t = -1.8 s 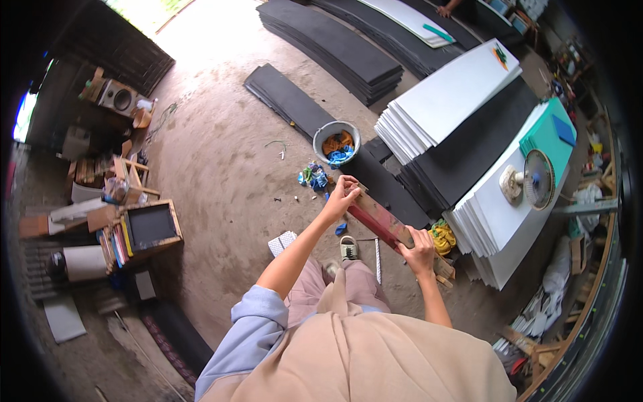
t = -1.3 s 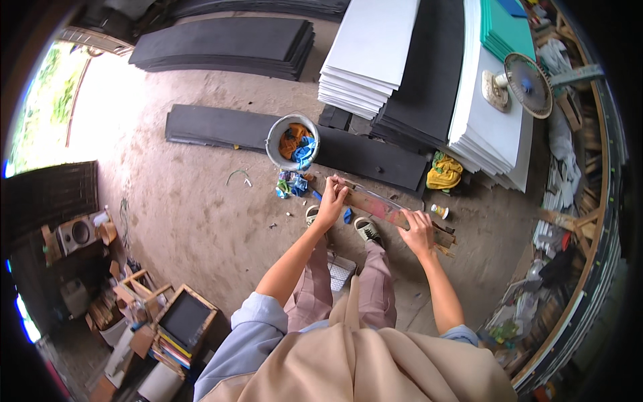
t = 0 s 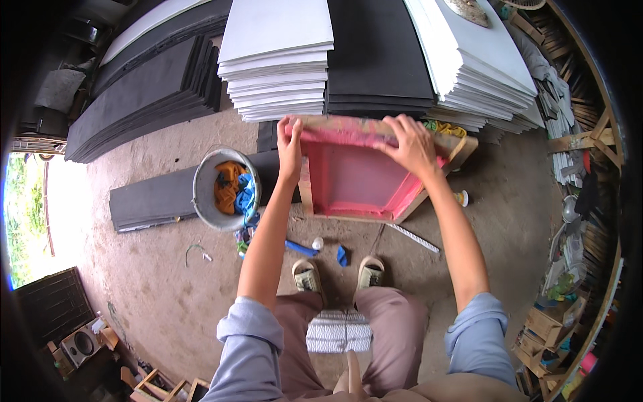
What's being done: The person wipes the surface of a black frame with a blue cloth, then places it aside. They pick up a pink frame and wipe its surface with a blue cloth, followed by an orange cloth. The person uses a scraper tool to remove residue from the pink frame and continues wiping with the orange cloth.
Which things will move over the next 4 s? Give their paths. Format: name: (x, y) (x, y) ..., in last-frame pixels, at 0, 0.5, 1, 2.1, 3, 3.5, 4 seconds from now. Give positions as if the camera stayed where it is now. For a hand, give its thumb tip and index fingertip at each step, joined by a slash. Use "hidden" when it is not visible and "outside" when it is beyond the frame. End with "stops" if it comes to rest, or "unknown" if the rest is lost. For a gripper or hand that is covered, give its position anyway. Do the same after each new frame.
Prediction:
pink wooden screen-printing frame: (364, 171) (356, 156) stops
left hand: (299, 123)/(291, 115) (312, 106)/(290, 88) (304, 168)/(297, 141) (285, 247)/(286, 240) (260, 251)/(260, 246) (232, 217)/(221, 212) (235, 215)/(226, 210)
right hand: (377, 145)/(389, 120) (370, 100)/(380, 86) (389, 167)/(388, 153) (322, 247)/(321, 232) (301, 225)/(295, 216) (253, 181)/(249, 174) (243, 176)/(241, 177)

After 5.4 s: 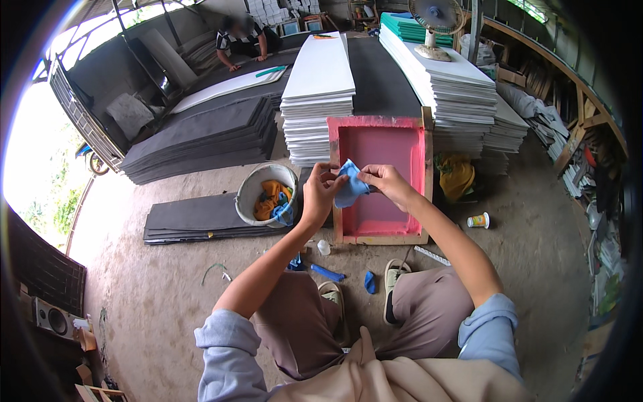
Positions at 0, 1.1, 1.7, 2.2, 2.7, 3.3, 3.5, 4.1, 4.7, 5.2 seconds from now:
small light blue cloth: (350, 185) (375, 205) (366, 202) (374, 206) (416, 159) (379, 171) (388, 145) (356, 191) (348, 182) (345, 185)
left hand: (346, 176)/(340, 174) (275, 202)/(269, 190) (365, 203)/(359, 187) (366, 200)/(365, 192) (336, 188)/(331, 175) (344, 197)/(340, 181) (341, 196)/(337, 181) (343, 203)/(328, 184) stops
right hand: (359, 174)/(354, 180) (383, 195)/(380, 196) (374, 181)/(363, 183) (374, 190)/(370, 189) (421, 159)/(423, 157) (381, 188)/(376, 172) (375, 164)/(384, 148) (361, 207)/(355, 197) (359, 196)/(351, 187) (356, 193)/(348, 188)

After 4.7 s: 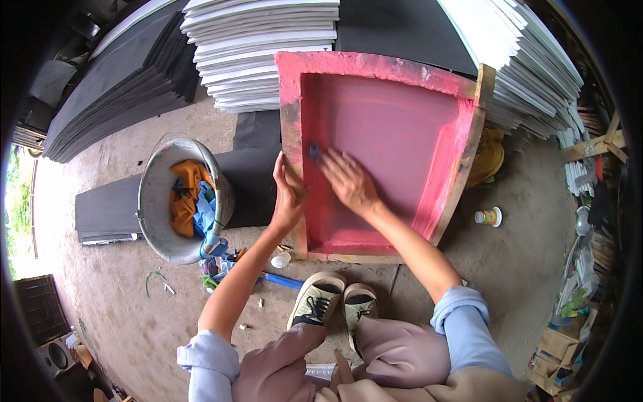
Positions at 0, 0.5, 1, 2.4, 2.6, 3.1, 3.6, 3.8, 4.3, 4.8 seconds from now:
small light blue cloth: (316, 154) (311, 162) (439, 130) (396, 100) (328, 143) (356, 108) (319, 233) (317, 244) (319, 245) (374, 223)
right hand: (335, 178)/(322, 164) (330, 174)/(316, 166) (410, 146)/(440, 130) (378, 132)/(387, 108) (339, 172)/(333, 155) (348, 146)/(349, 122) (333, 244)/(320, 234) (330, 256)/(319, 244) (342, 256)/(326, 245) (386, 229)/(378, 215)

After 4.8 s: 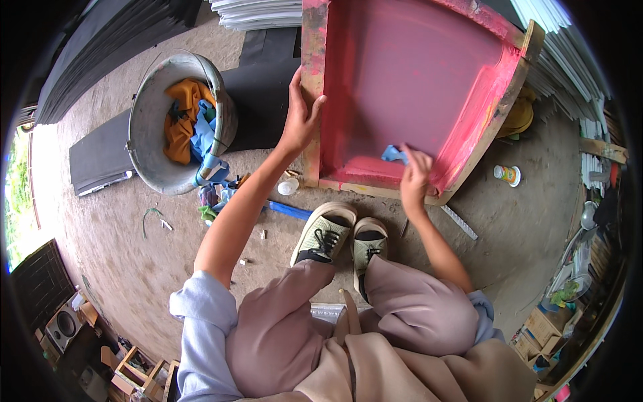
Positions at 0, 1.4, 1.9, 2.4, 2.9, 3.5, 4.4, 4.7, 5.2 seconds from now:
small light blue cloth: (394, 155) (331, 177) (382, 175) (333, 173) (350, 177) (410, 187) (423, 185) (420, 184) (477, 77)
right hand: (407, 163)/(400, 146) (350, 185)/(335, 175) (395, 182)/(382, 170) (358, 189)/(344, 177) (361, 197)/(351, 179) (416, 201)/(409, 188) (429, 191)/(428, 187) (420, 198)/(415, 188) (484, 104)/(481, 81)

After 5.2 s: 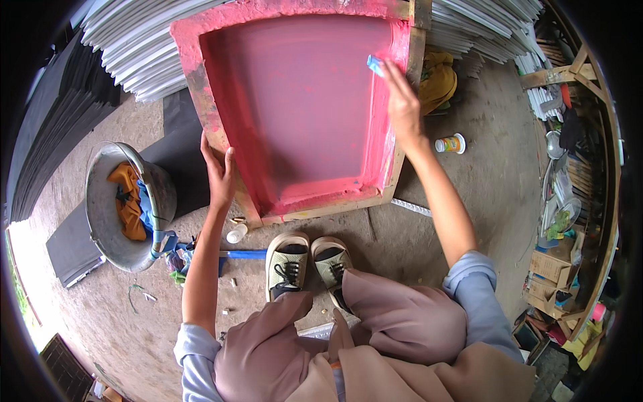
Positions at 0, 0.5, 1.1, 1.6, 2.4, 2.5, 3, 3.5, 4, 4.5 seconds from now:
small light blue cloth: (376, 65) (370, 128) (367, 88) (326, 136) (322, 132) (320, 130) (315, 138) (313, 180) (297, 185) (266, 147)
right hand: (392, 89)/(379, 68) (366, 171)/(363, 145) (364, 126)/(364, 102) (343, 150)/(327, 139) (318, 167)/(301, 161) (322, 157)/(307, 147) (324, 130)/(312, 128) (319, 166)/(316, 166) (305, 170)/(301, 170) (280, 145)/(278, 143)

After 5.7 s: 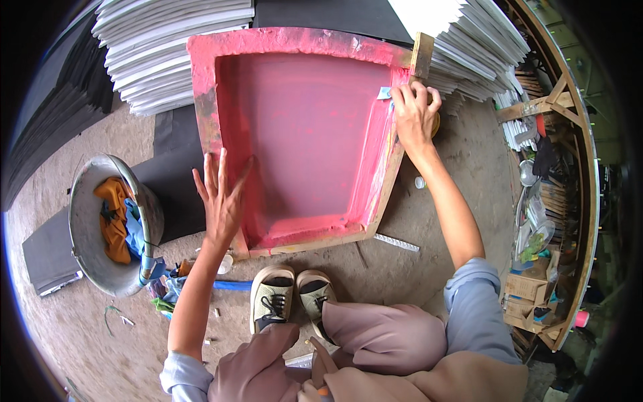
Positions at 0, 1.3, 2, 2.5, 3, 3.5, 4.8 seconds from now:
small light blue cloth: (386, 93) (353, 217) (357, 229) (348, 231) (349, 230) (352, 230) (345, 230)
left hand: (237, 188)/(251, 161) (235, 187)/(252, 160) (228, 191)/(250, 162) (227, 191)/(249, 162) (231, 186)/(246, 162) (226, 191)/(249, 161) (246, 235)/(247, 210)
right hand: (396, 100)/(393, 95) (367, 211)/(360, 208) (371, 228)/(374, 227) (360, 224)/(369, 232) (363, 224)/(372, 231) (388, 219)/(384, 223) (352, 232)/(345, 226)

